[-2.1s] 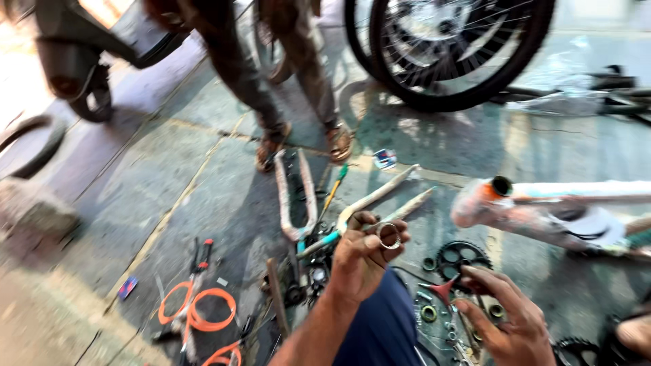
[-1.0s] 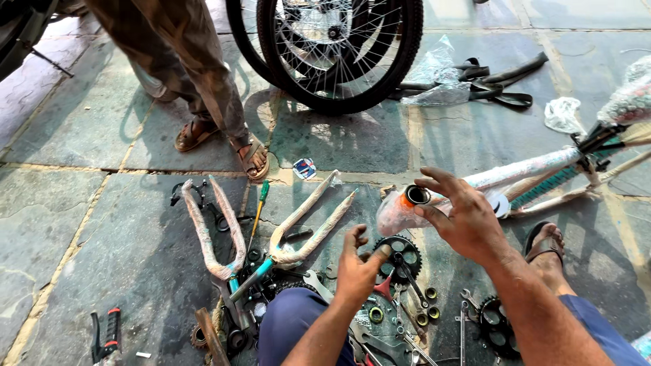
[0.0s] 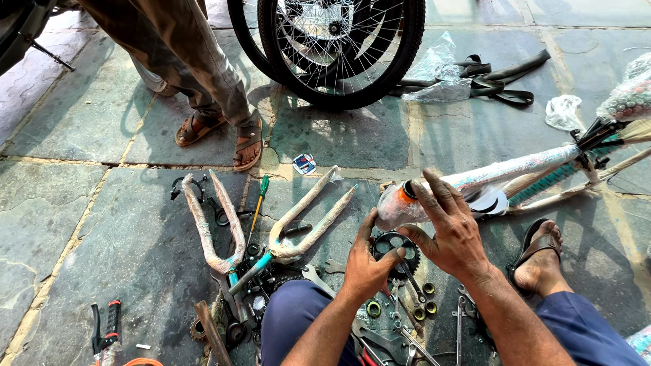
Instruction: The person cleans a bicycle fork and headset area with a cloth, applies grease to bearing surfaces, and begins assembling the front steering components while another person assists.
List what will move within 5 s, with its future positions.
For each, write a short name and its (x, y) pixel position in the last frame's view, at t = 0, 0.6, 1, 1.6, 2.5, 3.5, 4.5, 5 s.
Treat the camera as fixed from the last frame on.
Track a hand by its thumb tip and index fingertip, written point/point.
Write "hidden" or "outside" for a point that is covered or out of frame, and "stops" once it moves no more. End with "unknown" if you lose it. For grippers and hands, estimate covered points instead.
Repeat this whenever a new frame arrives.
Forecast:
ball bearing retainer ring: hidden hidden hidden hidden hidden hidden (283, 278) (310, 268)
left hand: (404, 252)/(374, 209) (406, 252)/(373, 208) (406, 248)/(375, 207) (396, 240)/(364, 200) (261, 332)/(256, 329) (269, 322)/(269, 325) (286, 300)/(276, 287) (247, 287)/(233, 274)
right hand: (398, 232)/(412, 184) (420, 220)/(423, 188) (415, 231)/(420, 194) (407, 256)/(435, 203) (401, 231)/(395, 226) (376, 234)/(372, 219) (302, 283)/(291, 266) (325, 268)/(309, 253)

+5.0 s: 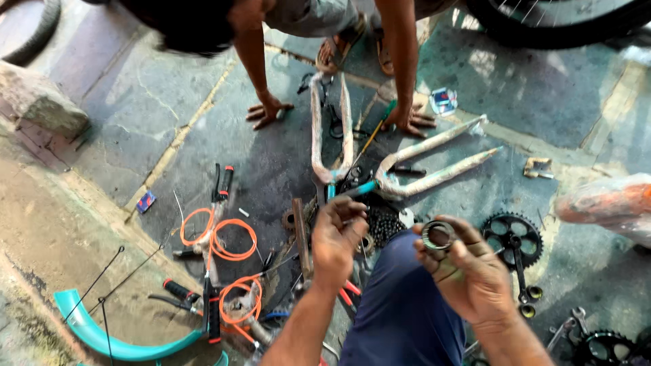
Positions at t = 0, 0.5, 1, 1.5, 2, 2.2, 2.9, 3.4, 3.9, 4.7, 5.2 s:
ball bearing retainer ring: (438, 236) (545, 331) (542, 349) (530, 310) (522, 298) (574, 309) outside outside outside (519, 295) (522, 291)
wrapped bicycle fork with teal steerer: (387, 183) (387, 183) (378, 192) (366, 168) (407, 207) (436, 231) (519, 310) (538, 330) (527, 331) (519, 329) (519, 324)
left hand: (362, 223)/(350, 203) (398, 213)/(399, 219) (387, 191)/(386, 196) (378, 175)/(373, 172) (423, 204)/(398, 194) (457, 226)/(423, 216) (492, 296)/(502, 260) (496, 313)/(508, 280) (495, 314)/(507, 280) (504, 316)/(516, 281) (504, 312)/(518, 278)
right hand: (459, 245)/(441, 217) (559, 324)/(535, 304) (547, 330)/(518, 313) (543, 316)/(530, 291) (538, 311)/(533, 286) (595, 331)/(590, 300) outside outside outside (516, 313)/(570, 296) (517, 307)/(570, 292)

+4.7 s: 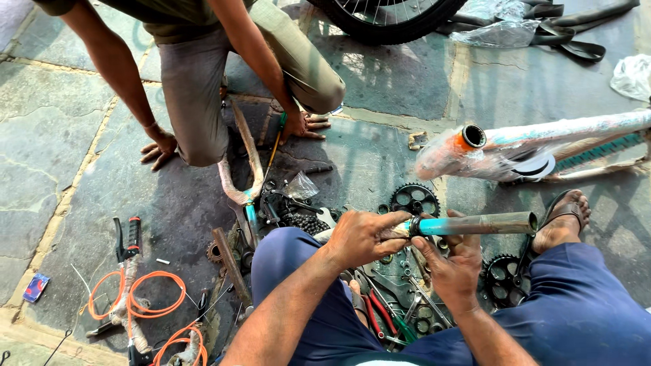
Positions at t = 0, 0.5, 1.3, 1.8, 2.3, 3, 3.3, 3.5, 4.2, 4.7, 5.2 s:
ball bearing retainer ring: (474, 135) (474, 135) (474, 135) (474, 135) (474, 135) (479, 129) (564, 108) (606, 119) (504, 122) (469, 124) (461, 123)
ball bearing retainer ring: (415, 226) (416, 222) (401, 214) (396, 183) (356, 162) (366, 171) (369, 176) (369, 182) (370, 178) (376, 171) (369, 170)
wrapped bicycle fork with teal steerer: (400, 229) (402, 226) (397, 219) (393, 188) (360, 175) (361, 176) (363, 179) (364, 186) (366, 183) (372, 176) (366, 176)
plastic-wrapped bicycle frame: (559, 144) (559, 144) (559, 144) (559, 144) (559, 144) (472, 151) (534, 137) (576, 144) (648, 133) (460, 144) (452, 143)
left hand: (407, 244)/(408, 214) (407, 242)/(409, 211) (395, 235)/(402, 210) (382, 201)/(371, 185) (375, 184)/(374, 178) (385, 182)/(375, 182) (383, 184)/(370, 191) (384, 193)/(373, 189) (389, 190)/(376, 193) (391, 190)/(377, 196) (392, 186)/(380, 183)
right hand: (416, 240)/(446, 213) (416, 236)/(446, 210) (414, 257)/(431, 210) (398, 220)/(400, 210) (429, 207)/(440, 186) (476, 161)/(484, 132) (515, 146)/(532, 115) (569, 147)/(599, 119) (496, 150)/(512, 116) (459, 153)/(469, 129) (457, 157)/(467, 123)

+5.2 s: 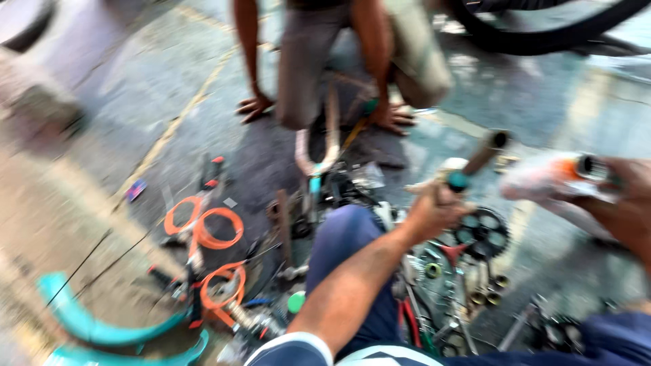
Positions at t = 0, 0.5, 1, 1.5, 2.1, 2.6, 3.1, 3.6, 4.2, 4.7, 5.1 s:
ball bearing retainer ring: (587, 167) (588, 168) outside outside outside (633, 173) (620, 165) hidden hidden hidden hidden
ball bearing retainer ring: (456, 184) (449, 181) (480, 198) (488, 202) (487, 198) (499, 192) (498, 195) hidden hidden hidden hidden
wrapped bicycle fork with teal steerer: (450, 189) (450, 189) (471, 198) (476, 203) (475, 198) (488, 191) (486, 195) (486, 192) (495, 188) (491, 193) (487, 184)
plastic-wrapped bicycle frame: (565, 185) outside outside outside outside outside outside outside outside (576, 197) outside
left hand: (475, 208)/(462, 201) (468, 203)/(458, 201) (485, 215)/(471, 204) (488, 219)/(473, 205) (490, 214)/(471, 202) (503, 209)/(488, 197) (505, 212)/(490, 201) (505, 207)/(489, 195) (517, 205)/(490, 197) (509, 204)/(486, 191) (506, 205)/(489, 187)
right hand: (564, 203)/(593, 169) (575, 197)/(602, 168) outside outside outside (607, 203)/(640, 169) (590, 197)/(626, 163) (584, 195)/(614, 164) (597, 196)/(628, 171) (582, 208)/(624, 197) (572, 200)/(599, 187)

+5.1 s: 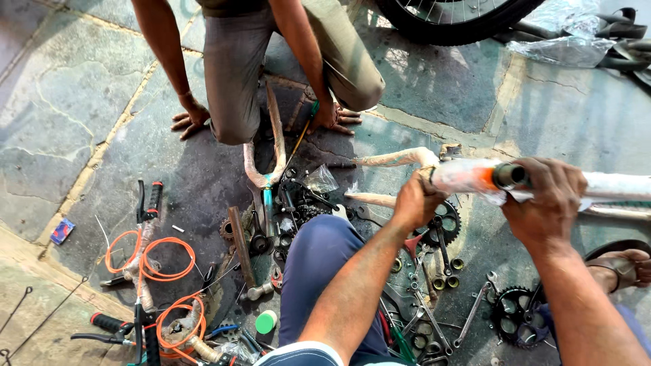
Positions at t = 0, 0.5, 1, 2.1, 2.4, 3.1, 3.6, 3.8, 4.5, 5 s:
wrapped bicycle fork with teal steerer: (427, 177) (430, 168) (416, 157) stops
plastic-wrapped bicycle frame: (600, 189) (617, 183) (629, 179) (620, 191) (602, 180) (539, 152) (473, 153) (494, 160) (632, 184) (631, 183)
threaded headset race nut: (396, 270) (396, 270) (396, 270) (396, 270) (396, 270) hidden hidden hidden (511, 146) (490, 140)
left hand: (447, 195)/(429, 179) (451, 185)/(443, 177) (469, 161)/(445, 122) (536, 149)/(519, 134) (529, 144)/(512, 131) (507, 146)/(495, 113) (484, 147)/(472, 130) (501, 151)/(488, 131) (497, 157)/(486, 134) (488, 161)/(487, 135)
right hand: (501, 184)/(520, 170) (485, 170)/(514, 141) (483, 160)/(512, 133) (498, 208)/(550, 182) (430, 248)/(440, 236) (386, 272)/(384, 258) (374, 264)/(370, 252) (382, 265)/(383, 252) (515, 166)/(525, 156) (489, 162)/(485, 124)

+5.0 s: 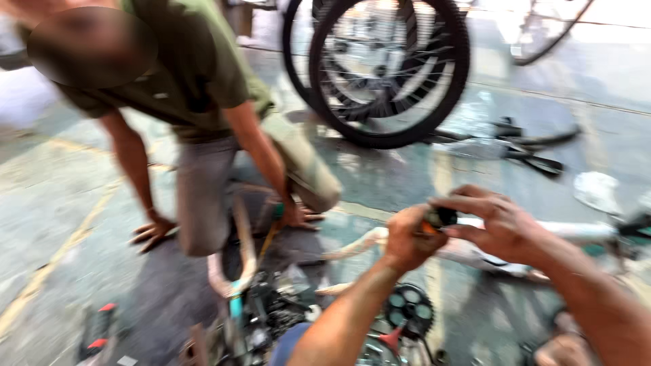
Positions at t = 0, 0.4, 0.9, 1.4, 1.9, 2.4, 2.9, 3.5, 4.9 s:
plastic-wrapped bicycle frame: (565, 239) (485, 255) (524, 254) (571, 235) (577, 236) (533, 253) (495, 252) (578, 237) (484, 252)
right hand: (449, 234)/(437, 202) (450, 222)/(457, 211) (450, 232)/(434, 206) (444, 233)/(433, 199) (442, 228)/(444, 189) (449, 214)/(450, 193) (466, 224)/(448, 198) (446, 232)/(451, 194) (442, 225)/(451, 198)

